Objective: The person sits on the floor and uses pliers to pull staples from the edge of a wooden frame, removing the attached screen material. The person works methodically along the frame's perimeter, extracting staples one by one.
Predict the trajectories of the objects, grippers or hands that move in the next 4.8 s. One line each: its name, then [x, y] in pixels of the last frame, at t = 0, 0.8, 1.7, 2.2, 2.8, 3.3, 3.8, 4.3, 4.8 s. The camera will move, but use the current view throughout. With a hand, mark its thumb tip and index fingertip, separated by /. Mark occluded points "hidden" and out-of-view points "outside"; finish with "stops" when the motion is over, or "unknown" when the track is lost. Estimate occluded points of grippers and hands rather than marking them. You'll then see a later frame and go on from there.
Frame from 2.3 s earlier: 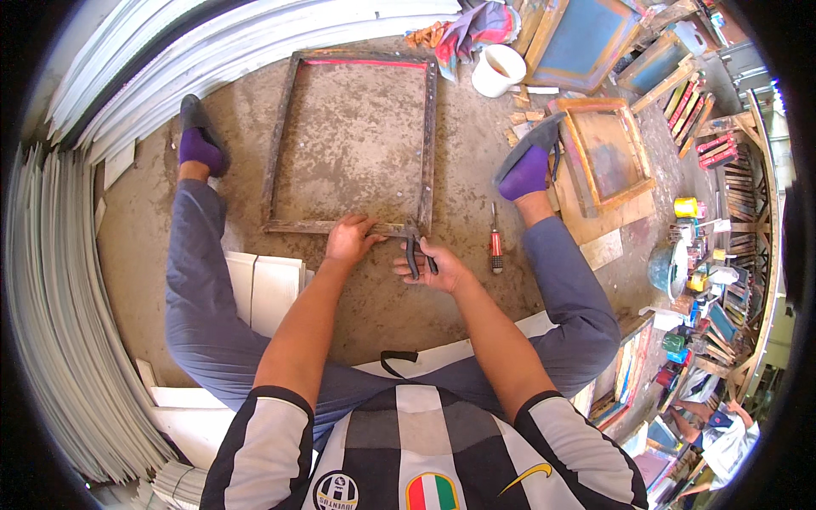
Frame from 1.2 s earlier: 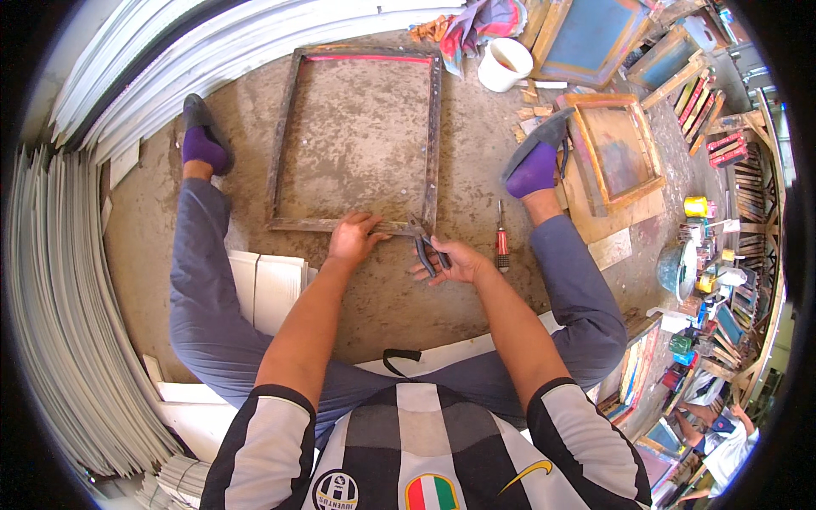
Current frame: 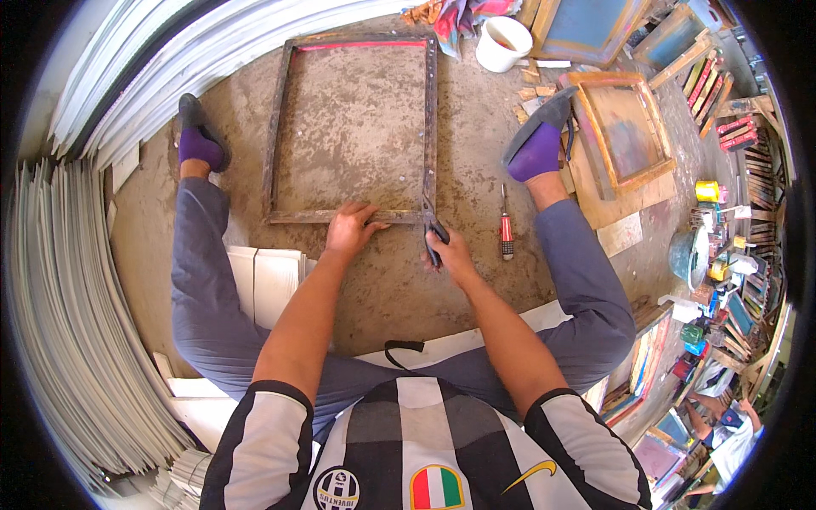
left hand: [378, 224]/[374, 208] [404, 229]/[402, 212] [399, 223]/[398, 210] [409, 231]/[395, 221] [425, 225]/[438, 231] [429, 218]/[438, 217] [430, 220]/[438, 212] [381, 195]/[379, 200] [391, 200]/[381, 200]
right hand: [427, 234]/[425, 242] [436, 248]/[432, 250] [426, 247]/[422, 249] [428, 243]/[431, 248] [425, 225]/[442, 243] [420, 215]/[431, 219] [430, 234]/[431, 218] [420, 226]/[424, 222] [447, 250]/[443, 219]

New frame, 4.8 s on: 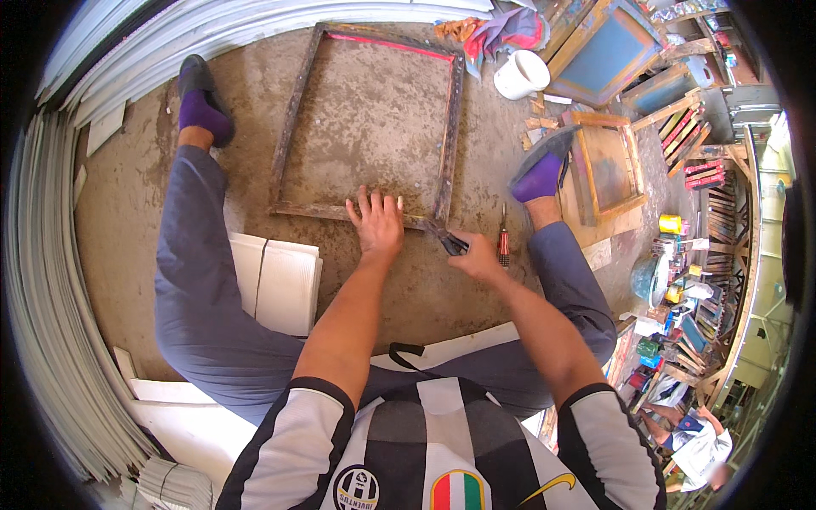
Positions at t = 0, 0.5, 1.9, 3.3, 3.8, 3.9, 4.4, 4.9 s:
black-handled pliers: [447, 238] [443, 256] [417, 246] [444, 240] [410, 226] [417, 228] [447, 233] [438, 225]
left hand: [399, 205]/[387, 203] [393, 203]/[384, 199] [409, 237]/[400, 246] [439, 225]/[450, 224] [402, 221]/[417, 226] [386, 207]/[394, 215] [394, 212]/[384, 205] [392, 213]/[383, 208]
right hand: [451, 258]/[449, 229] [436, 255]/[439, 251] [415, 237]/[408, 243] [445, 234]/[450, 225] [441, 233]/[439, 226] [441, 234]/[440, 227] [461, 248]/[449, 222] [449, 237]/[451, 227]

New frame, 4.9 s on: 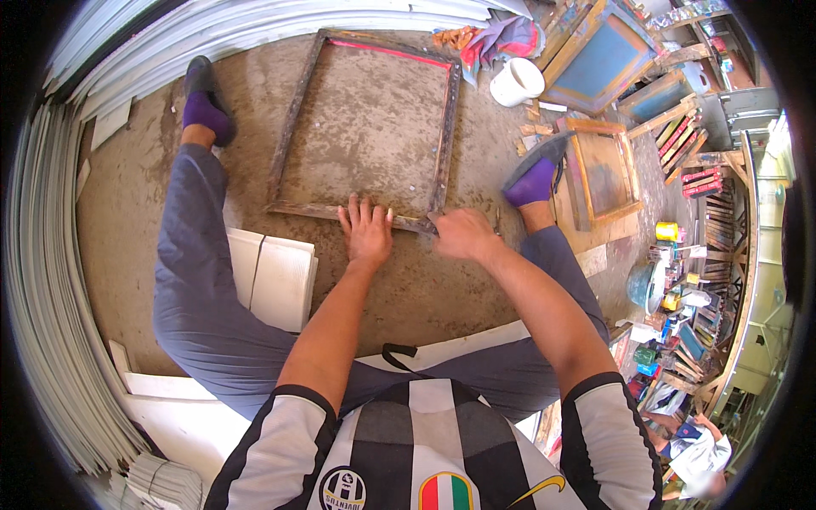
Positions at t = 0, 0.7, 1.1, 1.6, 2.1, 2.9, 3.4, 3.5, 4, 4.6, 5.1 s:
black-handled pliers: [433, 227] [435, 243] [442, 250] [437, 244] [433, 240] [439, 235] [442, 232] [443, 231] [413, 242] [408, 249] [405, 251]
left hand: [389, 215]/[380, 210] [403, 226]/[393, 226] [427, 233]/[443, 239] [431, 229]/[445, 225] [436, 230]/[445, 225] [403, 229]/[396, 204] [403, 229]/[398, 204] [402, 227]/[394, 204] [397, 240]/[393, 254] stops
right hand: [444, 239]/[446, 230] [432, 244]/[442, 244] [435, 232]/[444, 232] [435, 231]/[441, 225] [445, 235]/[443, 227] [431, 232]/[432, 228] [440, 229]/[442, 218] [446, 222]/[455, 214] [414, 242]/[417, 241] [411, 239]/[410, 242] [411, 238]/[405, 246]

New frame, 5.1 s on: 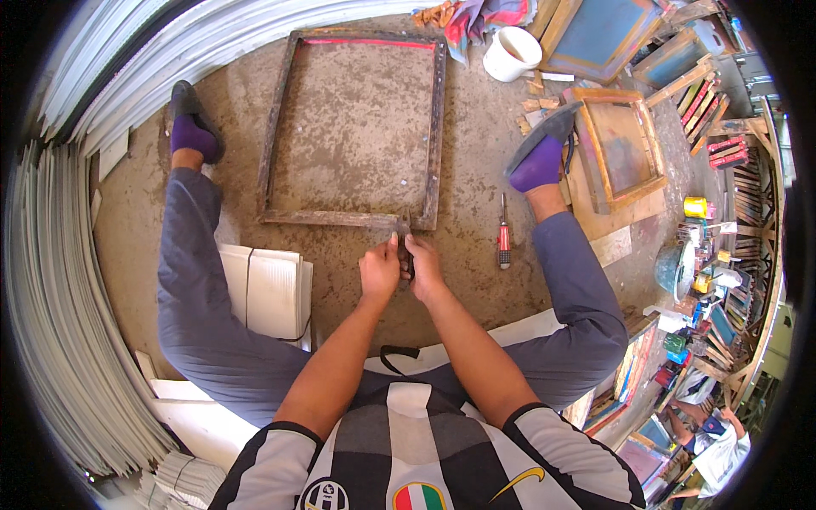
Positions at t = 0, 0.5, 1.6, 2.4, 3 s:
black-handled pliers: [404, 249] [406, 249] [411, 248] [406, 248] [428, 238]
left hand: [398, 236]/[392, 249] [402, 234]/[379, 235] [400, 241]/[387, 248] [390, 242]/[357, 221] [386, 238]/[377, 205]
right hand: [409, 235]/[405, 244] [411, 232]/[402, 249] [415, 238]/[400, 243] [405, 233]/[394, 246] [426, 226]/[415, 229]

